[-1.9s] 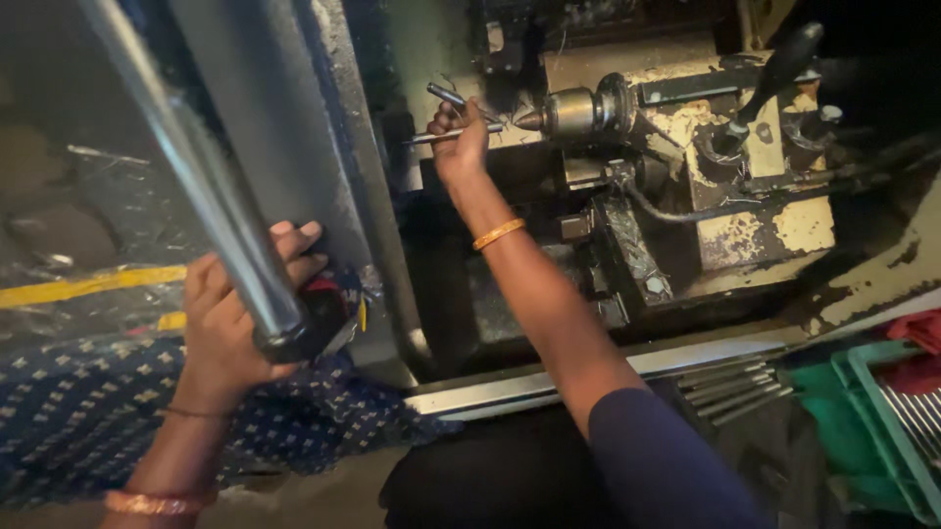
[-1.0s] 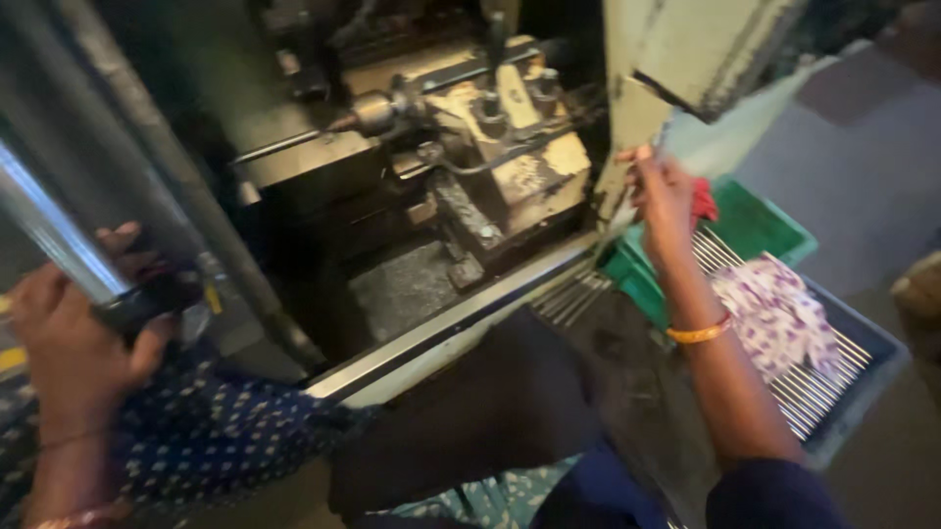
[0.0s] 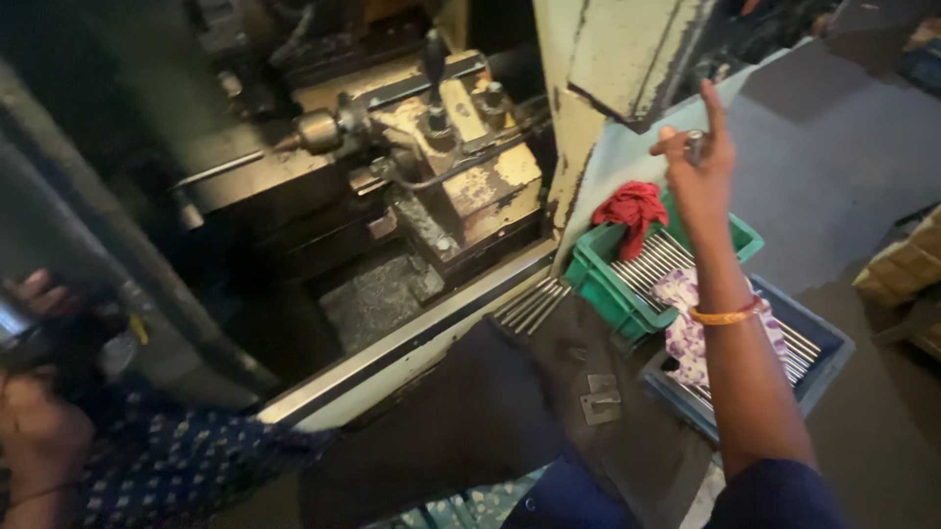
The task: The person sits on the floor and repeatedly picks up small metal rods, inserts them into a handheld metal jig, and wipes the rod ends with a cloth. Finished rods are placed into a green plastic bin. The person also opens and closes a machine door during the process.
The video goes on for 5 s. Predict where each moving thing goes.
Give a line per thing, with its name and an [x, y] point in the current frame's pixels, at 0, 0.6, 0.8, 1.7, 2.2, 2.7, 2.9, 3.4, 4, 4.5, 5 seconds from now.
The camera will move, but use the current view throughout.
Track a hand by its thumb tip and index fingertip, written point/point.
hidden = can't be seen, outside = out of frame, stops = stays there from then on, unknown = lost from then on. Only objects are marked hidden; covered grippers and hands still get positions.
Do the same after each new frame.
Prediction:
sliding machine door with handle and blue patterned cloth: [88, 353] [24, 383] [50, 363] [260, 258] [317, 214] [322, 195] [324, 193] [327, 193] [337, 214] [325, 247] [325, 247]
shiny steel rod: [694, 145] [655, 159] [669, 142] [632, 212] [617, 280] hidden hidden hidden hidden [606, 259] [614, 259]
flat notched metal gauge: [575, 353] [575, 353] [575, 353] [575, 353] [575, 353] [575, 353] [575, 353] [575, 353] [575, 353] [575, 353] [559, 365]
left hand: [47, 375]/[57, 347] outside outside [378, 100]/[380, 136] [513, 47]/[508, 67] [561, 23]/[555, 37] [562, 22]/[556, 35] [559, 21]/[553, 38] [564, 93]/[543, 75] [548, 344]/[547, 337] [555, 369]/[553, 336]
right hand: [665, 133]/[705, 84] [623, 149]/[651, 115] [632, 129]/[655, 104] [622, 223]/[615, 224] [619, 275]/[619, 270] [617, 282]/[618, 276] [609, 273]/[613, 273] [600, 271]/[602, 270] [618, 280]/[620, 279] [606, 259]/[611, 256] [607, 259]/[612, 257]

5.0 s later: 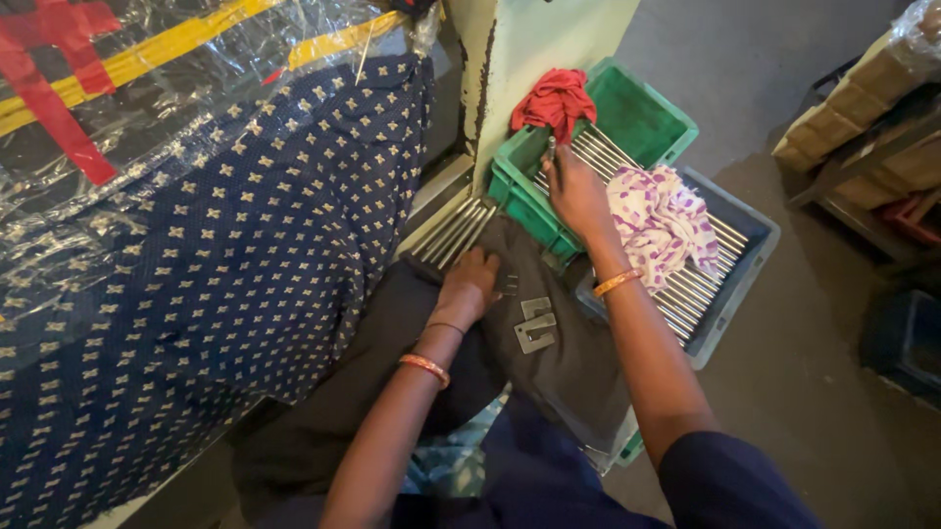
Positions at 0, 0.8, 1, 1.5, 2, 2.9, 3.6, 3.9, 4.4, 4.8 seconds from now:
shiny steel rod: [554, 162] [566, 162] [556, 208] [454, 289] [469, 299] [533, 276] [537, 278] [550, 275] [526, 283] [493, 293]
flat notched metal gauge: [504, 285] [504, 269] [468, 260] [458, 267] [471, 276] [487, 281] hidden hidden hidden hidden
flat notched metal gauge: [537, 334] [537, 334] [537, 334] [537, 334] [537, 334] [537, 334] [534, 328] [519, 302] [484, 273] [483, 279]
left hand: [499, 297]/[493, 262] [490, 271]/[490, 275] [447, 251]/[463, 260] [431, 251]/[445, 268] [454, 259]/[466, 276] [489, 273]/[486, 278] [531, 345]/[520, 331] [523, 299]/[517, 300] [475, 258]/[482, 274] [476, 259]/[481, 276]
right hand: [546, 163]/[552, 159] [563, 166]/[558, 155] [551, 207]/[547, 197] [478, 294]/[476, 283] [478, 311]/[473, 307] [534, 279]/[520, 277] [535, 280]/[531, 270] [550, 271]/[547, 260] [524, 283]/[513, 272] [498, 303]/[493, 302]

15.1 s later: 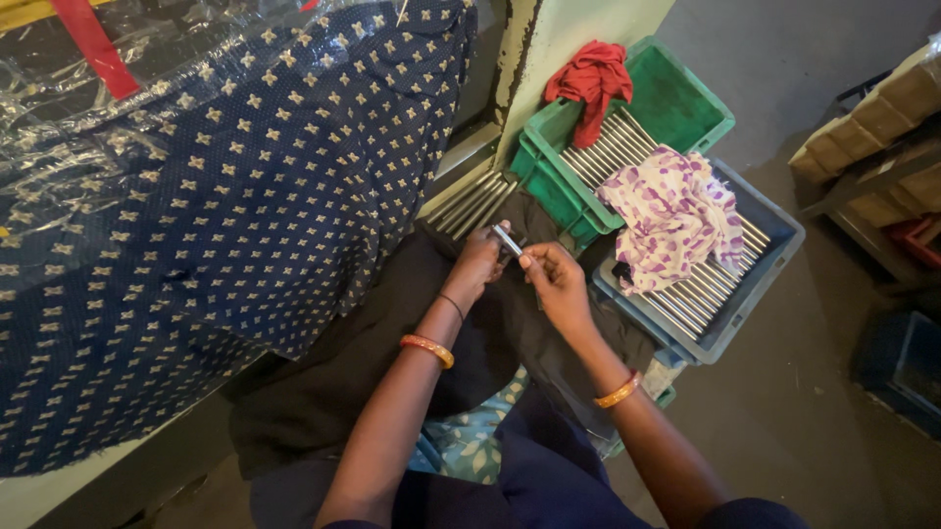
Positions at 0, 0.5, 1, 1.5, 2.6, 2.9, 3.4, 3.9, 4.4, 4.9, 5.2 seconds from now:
shiny steel rod: [519, 251] [518, 250] [519, 253] [525, 251] [516, 253] [516, 253] [513, 258] [510, 260] [508, 263] [549, 239] [602, 247]
flat notched metal gauge: [506, 250] [505, 249] [506, 248] [503, 248] [504, 249] [504, 250] [507, 252] [504, 257] [506, 254] [502, 251] [529, 259]
left hand: [505, 224]/[504, 244] [503, 224]/[505, 241] [505, 223]/[506, 243] [499, 224]/[504, 238] [504, 224]/[501, 243] [503, 224]/[503, 244] [510, 228]/[508, 247] [513, 230]/[512, 251] [517, 233]/[517, 243] [510, 235]/[501, 247] [534, 271]/[525, 258]
right hand: [524, 259]/[523, 255] [521, 257]/[522, 253] [523, 258]/[520, 259] [532, 255]/[516, 262] [523, 262]/[519, 255] [522, 263]/[518, 257] [520, 266]/[515, 271] [518, 267]/[511, 279] [494, 274]/[521, 291] [538, 246]/[535, 263] [593, 244]/[590, 247]

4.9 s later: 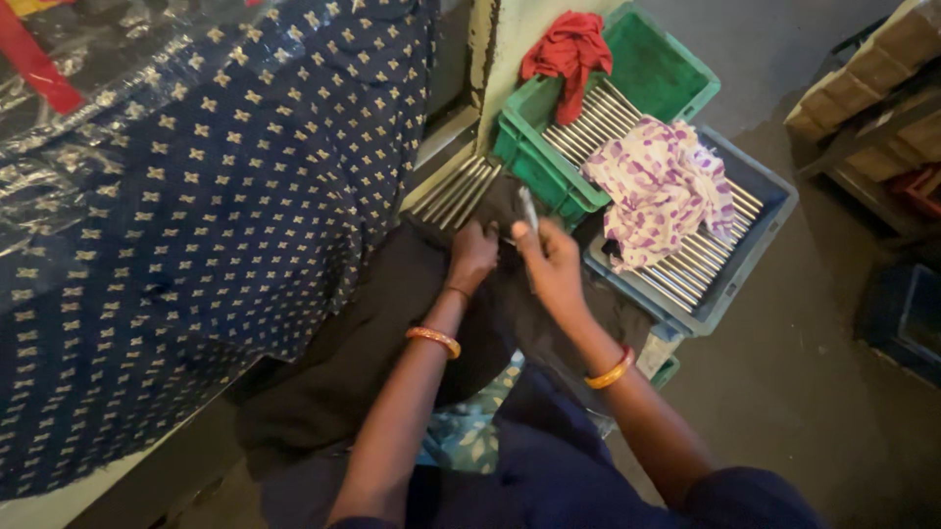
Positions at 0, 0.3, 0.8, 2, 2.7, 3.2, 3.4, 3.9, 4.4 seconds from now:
shiny steel rod: [531, 220] [585, 225] [585, 218] [583, 237] [526, 263] [524, 259] [523, 260] [523, 250] [607, 67]
flat notched metal gauge: [490, 235] [515, 241] stops
flat notched metal gauge: hidden [546, 277] [551, 282] [529, 246] [504, 251] [508, 251] [509, 252] [501, 243] [523, 266]
left hand: [495, 219]/[488, 231] [521, 254]/[511, 241] [544, 298]/[544, 265] [517, 230]/[521, 236] [505, 219]/[510, 237] [510, 219]/[513, 237] [512, 221]/[517, 239] [501, 214]/[508, 233] [523, 237]/[510, 245]
right hand: [520, 229]/[519, 246] [575, 222]/[573, 225] [601, 232]/[580, 217] [588, 240]/[574, 247] [527, 269]/[520, 271] [522, 261]/[517, 274] [523, 261]/[516, 275] [505, 245]/[514, 259] [589, 67]/[587, 67]

